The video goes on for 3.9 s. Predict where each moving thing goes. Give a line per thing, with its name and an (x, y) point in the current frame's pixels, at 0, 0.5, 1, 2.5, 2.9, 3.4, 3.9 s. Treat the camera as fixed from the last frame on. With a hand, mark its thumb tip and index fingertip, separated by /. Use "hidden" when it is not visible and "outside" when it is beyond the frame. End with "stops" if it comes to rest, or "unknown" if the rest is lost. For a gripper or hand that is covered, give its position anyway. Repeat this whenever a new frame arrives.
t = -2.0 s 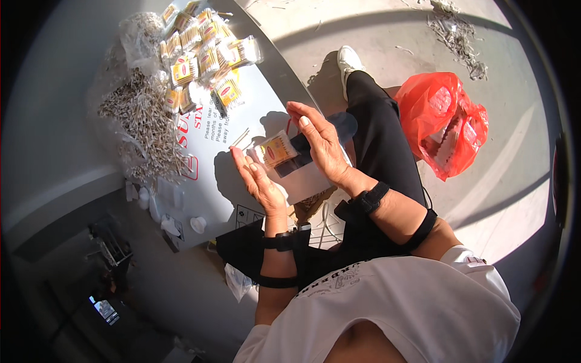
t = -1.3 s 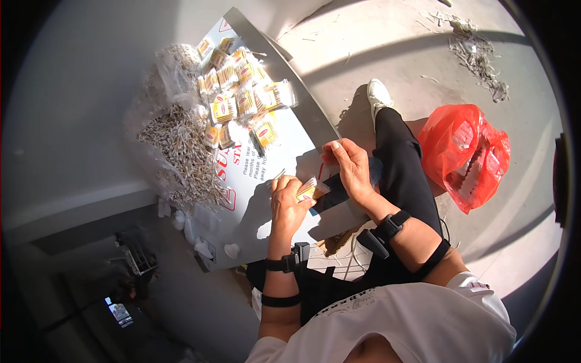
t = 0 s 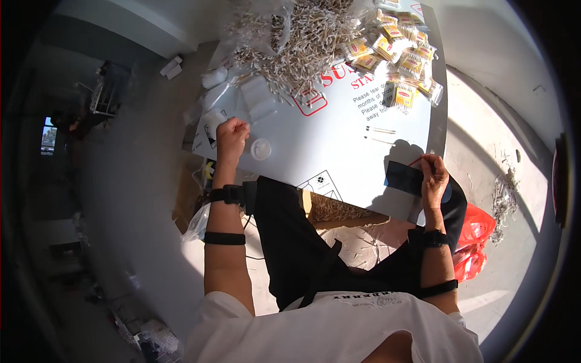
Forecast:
small clear plastic bag: (259, 98) (265, 105) (296, 141) (385, 229) (394, 219) (406, 219) (414, 207)
left hand: (248, 125)/(249, 128) (260, 102)/(258, 103) (302, 140)/(294, 140) (375, 219)/(372, 224) (385, 210)/(381, 213) (401, 214)/(394, 217) (396, 200)/(405, 200)
right hand: (424, 160)/(423, 159) (431, 158)/(430, 157) (382, 146)/(352, 163) (383, 226)/(381, 231) (393, 214)/(388, 220) (403, 210)/(399, 218) (407, 210)/(409, 216)

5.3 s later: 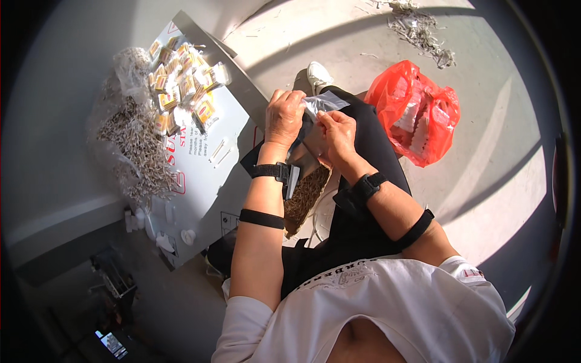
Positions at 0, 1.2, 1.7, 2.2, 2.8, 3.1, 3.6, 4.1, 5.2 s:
small clear plastic bag: (325, 103) (301, 125) stops
bunch of wooden cotton swabs: (220, 152) (220, 152) (219, 153) (219, 154) (225, 179) stops
left hand: (303, 102)/(304, 96) (280, 127)/(276, 128) (256, 141)/(250, 139) (221, 185)/(214, 179) (186, 177)/(183, 181) (210, 174)/(204, 174) (183, 182)/(183, 185) (193, 181)/(188, 177) (216, 171)/(211, 173)
right hand: (317, 111)/(316, 118) (289, 148)/(303, 150) (308, 151)/(314, 150) (237, 152)/(226, 134) (241, 176)/(236, 171) (243, 178)/(237, 172) (245, 179)/(239, 171) (243, 180)/(238, 173) (242, 170)/(237, 164)

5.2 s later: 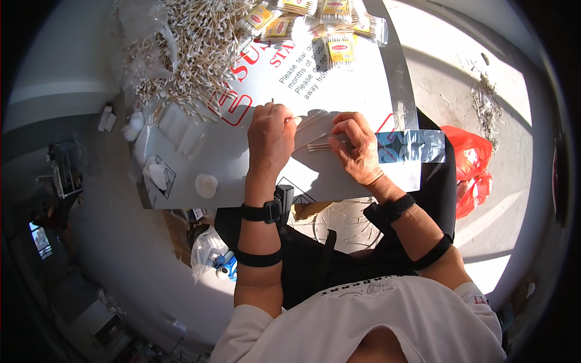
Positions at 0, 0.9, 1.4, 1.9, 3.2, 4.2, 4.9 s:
bunch of wooden cotton swabs: (318, 143) (323, 140) (331, 137) (327, 140) (326, 143) stops
left hand: (294, 121)/(289, 121) (294, 144)/(290, 123) (315, 123)/(318, 107) (301, 126)/(298, 108) (301, 129)/(301, 111) (234, 108)/(233, 110) (296, 121)/(294, 113)
right hand: (335, 142)/(338, 133) (348, 126)/(344, 114) (343, 117)/(335, 98) (343, 129)/(339, 111) (340, 145)/(338, 135) stops

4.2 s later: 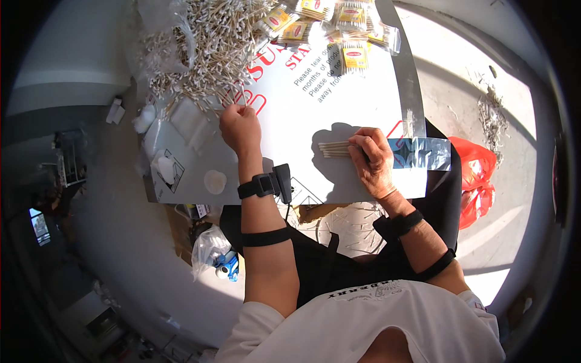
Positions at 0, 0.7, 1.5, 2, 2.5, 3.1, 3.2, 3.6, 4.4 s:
left hand: (248, 107)/(247, 110) (309, 124)/(307, 116) (260, 86)/(260, 91) (266, 95)/(262, 104) (280, 98)/(280, 104) (306, 92)/(299, 91) (305, 90)/(298, 87) (281, 111)/(285, 103) (267, 87)/(264, 89)

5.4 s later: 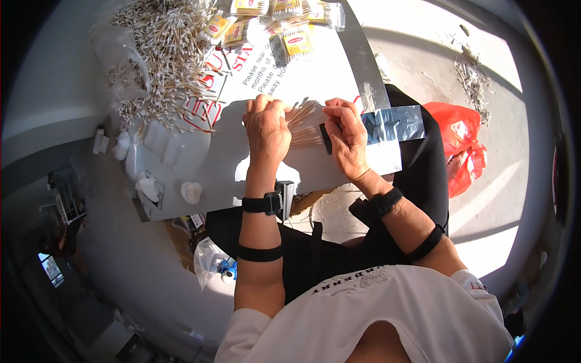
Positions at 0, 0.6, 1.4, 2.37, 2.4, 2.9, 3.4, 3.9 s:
left hand: (277, 116)/(285, 108) (273, 125)/(274, 114) (266, 126)/(243, 108) (277, 100)/(275, 99) (273, 101)/(271, 100) (293, 163)/(288, 153) (318, 145)/(289, 109) (308, 153)/(280, 124)
right hand: (330, 123)/(323, 114) (316, 120)/(313, 109) (322, 110)/(316, 91) (330, 101)/(327, 95) (330, 101)/(328, 94) (337, 101)/(332, 93) (324, 116)/(319, 100) (316, 128)/(321, 121)

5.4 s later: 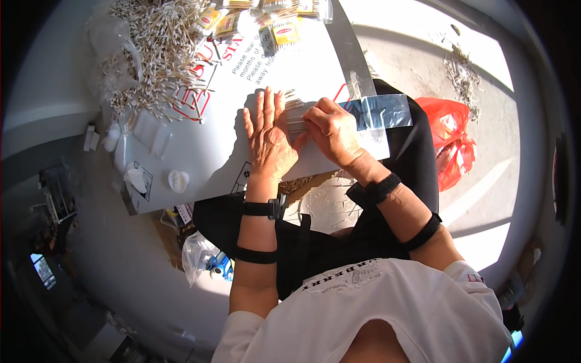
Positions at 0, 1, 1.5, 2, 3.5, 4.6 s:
left hand: (305, 131)/(280, 92) (324, 126)/(297, 94) (316, 111)/(288, 82) (301, 94)/(279, 74) (266, 116)/(247, 91) (283, 126)/(263, 100)
right hand: (310, 123)/(309, 119) (326, 99)/(317, 82) (328, 86)/(323, 68) (322, 85)/(315, 70) (312, 107)/(307, 90) (313, 109)/(310, 101)

